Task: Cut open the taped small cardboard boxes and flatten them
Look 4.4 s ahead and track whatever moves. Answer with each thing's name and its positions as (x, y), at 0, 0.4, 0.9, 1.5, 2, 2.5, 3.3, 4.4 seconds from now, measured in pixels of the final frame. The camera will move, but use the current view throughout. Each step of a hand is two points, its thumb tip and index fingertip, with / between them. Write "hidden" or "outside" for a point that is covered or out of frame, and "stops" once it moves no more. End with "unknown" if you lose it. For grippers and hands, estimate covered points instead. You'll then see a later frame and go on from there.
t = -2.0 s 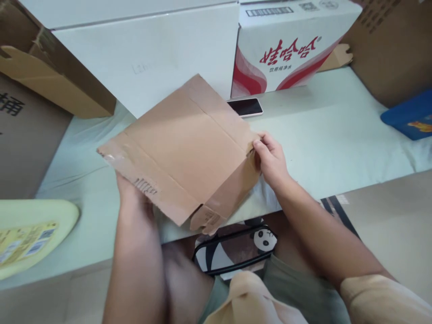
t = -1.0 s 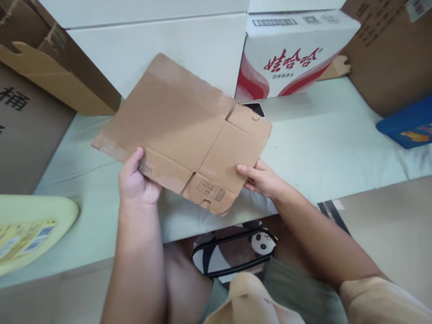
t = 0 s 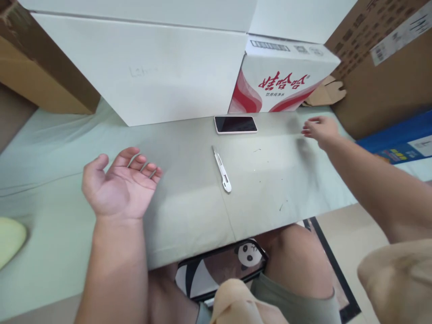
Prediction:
small taped brown cardboard box: (46, 70) (46, 70) (46, 70) (46, 70) (46, 70) (46, 70) (46, 70) (180, 165)
left hand: (105, 153)/(132, 152) (98, 156)/(120, 158) (69, 157)/(97, 163) (58, 160)/(88, 164) (52, 158)/(88, 166) (45, 160)/(83, 166) outside/(8, 194) outside/(92, 153)
right hand: (296, 119)/(306, 120) (234, 138)/(229, 118) (235, 138)/(234, 121) (236, 137)/(233, 120) (235, 137)/(233, 121) (235, 137)/(231, 118) (31, 116)/(2, 108) (237, 187)/(242, 196)

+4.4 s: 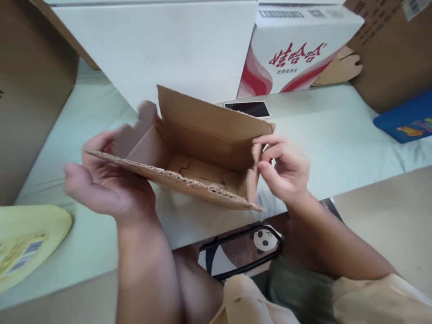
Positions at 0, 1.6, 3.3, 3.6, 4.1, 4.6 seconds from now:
small taped brown cardboard box: (192, 153) (217, 127) (206, 168) (206, 167) (205, 166) (203, 161)
white utility knife: (234, 156) (234, 156) (234, 156) (234, 156) (260, 127) (235, 151)
left hand: (32, 160)/(118, 136) (199, 164)/(209, 187) (178, 152)/(165, 151) (178, 155)/(165, 150) (177, 154)/(165, 149) (181, 149)/(175, 146)
right hand: (257, 162)/(261, 171) (285, 167)/(262, 146) (264, 155)/(252, 149) (247, 161)/(245, 145) (261, 140)/(257, 133) (247, 167)/(219, 147)

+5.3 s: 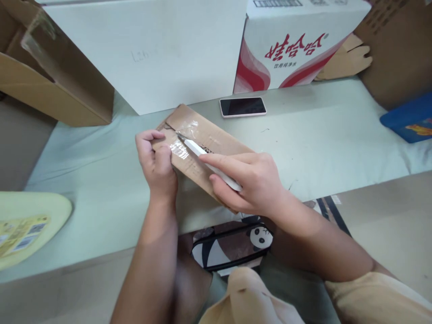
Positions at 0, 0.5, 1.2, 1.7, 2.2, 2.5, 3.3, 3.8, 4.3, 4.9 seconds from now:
small taped brown cardboard box: (201, 157) (202, 156) (202, 157) (204, 157) (203, 159) (202, 161) (193, 167) (187, 171) (212, 139) (200, 130)
white utility knife: (208, 161) (210, 162) (213, 163) (218, 164) (225, 162) (231, 157) (224, 150) hidden hidden hidden
right hand: (215, 173)/(197, 162) (218, 173)/(200, 165) (222, 172)/(204, 166) (224, 171)/(208, 167) (233, 170)/(211, 164) (246, 163)/(219, 159) (231, 162)/(226, 158) (243, 179)/(219, 155) (237, 161)/(221, 150) (234, 151)/(236, 134)

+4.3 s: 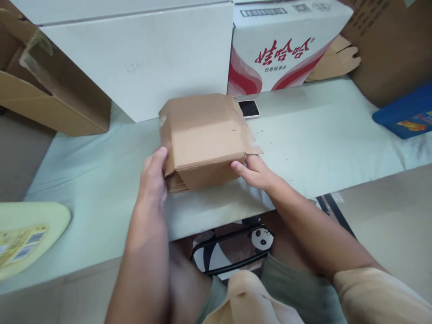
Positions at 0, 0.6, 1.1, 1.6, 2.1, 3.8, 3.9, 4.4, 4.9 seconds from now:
small taped brown cardboard box: (206, 144) (193, 136) (195, 151) (190, 164) (166, 147) (191, 167) (193, 167) outside (324, 52)
left hand: (162, 145)/(166, 156) (146, 147)/(157, 149) (144, 164)/(141, 168) unknown
right hand: (230, 165)/(215, 154) (227, 155)/(229, 138) (256, 133)/(246, 138) (257, 136)/(247, 141) (244, 138)/(245, 134) (243, 170)/(236, 161) (251, 169)/(243, 160) (380, 148)/(389, 161) (324, 98)/(332, 91)

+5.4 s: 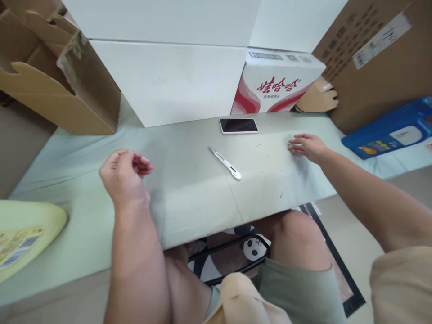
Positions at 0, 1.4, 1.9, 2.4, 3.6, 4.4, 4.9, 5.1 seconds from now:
small brown cardboard box with torn taped seam: (67, 90) (87, 116) (191, 156) (201, 167) (210, 156) (207, 186) stops
left hand: (135, 159)/(136, 158) (53, 182)/(25, 171) (122, 153)/(148, 157) (161, 153)/(164, 136) (177, 154)/(196, 172) (183, 157)/(177, 147) unknown
right hand: (291, 141)/(295, 137) (133, 138)/(133, 138) (233, 164)/(243, 141) (244, 175)/(234, 170) (249, 177)/(237, 146) (238, 186)/(221, 175) (231, 172)/(232, 161) (235, 170)/(234, 168)

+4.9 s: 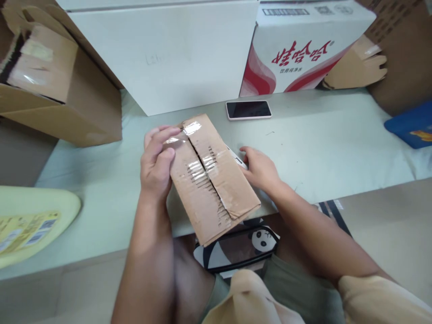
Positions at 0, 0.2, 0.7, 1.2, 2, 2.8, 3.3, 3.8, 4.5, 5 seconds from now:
small brown cardboard box with torn taped seam: (207, 179) (206, 180) (217, 178) (215, 179) stops
white utility knife: (237, 159) (236, 152) (263, 132) (222, 167) (217, 166) (214, 177) (211, 178) (213, 173) (233, 153) (213, 184)
right hand: (236, 163)/(239, 151) (242, 161)/(241, 158) (261, 146)/(251, 138) (226, 181)/(215, 179) (220, 179)/(218, 179) (213, 205)/(203, 185) (212, 236)/(202, 187) (227, 202)/(209, 193) (236, 183)/(226, 185) (232, 209)/(224, 212)

